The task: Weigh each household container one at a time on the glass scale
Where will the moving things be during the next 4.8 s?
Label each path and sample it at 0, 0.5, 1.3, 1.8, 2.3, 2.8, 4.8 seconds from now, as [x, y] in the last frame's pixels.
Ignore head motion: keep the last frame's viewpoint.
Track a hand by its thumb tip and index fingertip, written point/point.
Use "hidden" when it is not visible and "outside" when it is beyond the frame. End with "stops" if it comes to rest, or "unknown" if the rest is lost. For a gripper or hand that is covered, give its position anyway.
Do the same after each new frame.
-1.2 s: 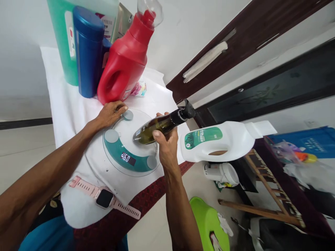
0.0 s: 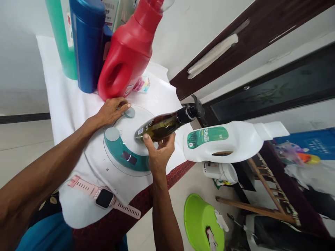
dark olive pump bottle: [163, 126] [169, 83] [149, 75] stops
white detergent jug with green label: [229, 141] [229, 141] [229, 141] [229, 141] [232, 141] [266, 162] [192, 112]
right hand: [144, 134]/[158, 128] [155, 86]/[165, 85] [147, 88]/[163, 82] [245, 172]/[260, 179] [242, 140]/[228, 150] [290, 183]/[259, 196] [198, 144]/[192, 140]

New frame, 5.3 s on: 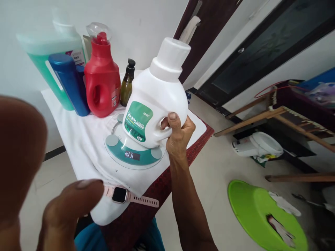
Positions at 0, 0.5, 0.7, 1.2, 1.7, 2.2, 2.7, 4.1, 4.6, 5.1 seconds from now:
white detergent jug with green label: [155, 105] [160, 104] [178, 92] [158, 72] [151, 67] [144, 63] stops
red detergent jug: [102, 82] [102, 82] [102, 82] [102, 82] [102, 82] [102, 82] hidden [156, 111] [154, 107] [154, 107]
right hand: [170, 111]/[167, 125] [176, 105]/[175, 126] [194, 92]/[189, 116] [173, 62]/[166, 79] unknown

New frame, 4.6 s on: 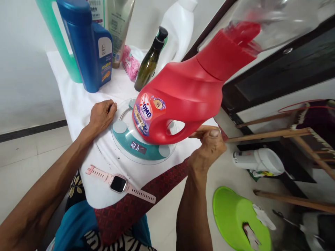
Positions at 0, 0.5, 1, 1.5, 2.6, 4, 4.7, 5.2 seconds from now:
red detergent jug: [183, 96] [183, 96] [183, 96] [182, 95] [269, 123] [259, 118] stops
left hand: [114, 105]/[111, 113] [115, 104]/[111, 112] [115, 104]/[111, 112] [115, 104]/[110, 112] [117, 104]/[113, 112] [115, 105]/[110, 113] [102, 72]/[78, 58] [102, 68]/[80, 49]
right hand: [214, 128]/[193, 133] [197, 132]/[184, 141] [209, 135]/[199, 126] [194, 112]/[186, 136] [287, 130]/[258, 144] [179, 133]/[180, 136] [179, 139]/[180, 140] [179, 139]/[181, 140]

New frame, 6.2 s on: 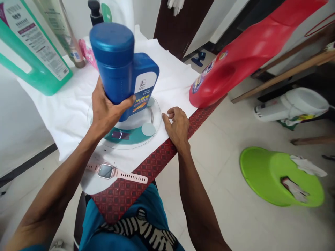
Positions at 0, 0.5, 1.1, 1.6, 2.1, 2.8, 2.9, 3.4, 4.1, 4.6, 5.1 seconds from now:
blue plastic bottle: [126, 78] [124, 74] [124, 74] [119, 74] [156, 64] [199, 53] [199, 54] [199, 59] stops
large translucent jug of green liquid: [29, 49] [29, 49] [29, 49] [29, 49] [29, 49] [29, 49] [29, 49] [29, 49] [11, 33] outside [37, 1]
left hand: [133, 96]/[118, 78] [83, 74]/[97, 78] [75, 86]/[85, 90] [130, 98]/[113, 87] unknown

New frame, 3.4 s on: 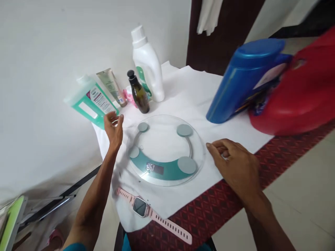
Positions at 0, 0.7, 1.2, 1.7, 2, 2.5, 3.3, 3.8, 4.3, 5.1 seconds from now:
large translucent jug of green liquid: [92, 103] [93, 103] [81, 125] [99, 108] [145, 110] [146, 98] stops
left hand: [121, 113]/[114, 113] [94, 105]/[92, 117] [59, 130]/[72, 146] [53, 126]/[90, 138] [113, 114]/[123, 133] [120, 107]/[130, 125] [133, 97]/[122, 95] [137, 98]/[114, 81] [130, 103]/[114, 88] [141, 135]/[135, 132]

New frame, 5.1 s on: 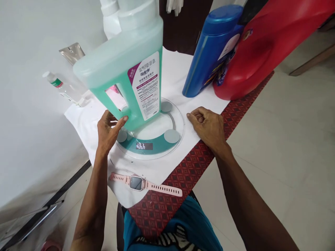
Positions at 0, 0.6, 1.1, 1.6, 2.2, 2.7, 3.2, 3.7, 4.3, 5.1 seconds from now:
dark olive pump bottle: [117, 75] [117, 75] [117, 75] [117, 75] [117, 75] [116, 76] [106, 75] [133, 106] [138, 108] [138, 108]
large translucent jug of green liquid: [128, 78] [126, 78] [135, 10] [174, 26] [187, 36] stops
left hand: [129, 117]/[122, 116] [110, 83]/[112, 107] outside/[118, 62] [161, 18]/[158, 44] [169, 48]/[152, 55] [127, 79]/[112, 76] [117, 77]/[105, 77] [146, 110]/[131, 109] [134, 128]/[119, 108] [114, 110]/[116, 109]
right hand: [187, 115]/[191, 120] [188, 114]/[191, 119] [192, 111]/[194, 117] [193, 111]/[196, 118] [191, 112]/[193, 117] [189, 114]/[191, 118] [189, 113]/[191, 119] [187, 115]/[190, 119] [183, 118]/[188, 122] [184, 113]/[191, 114]

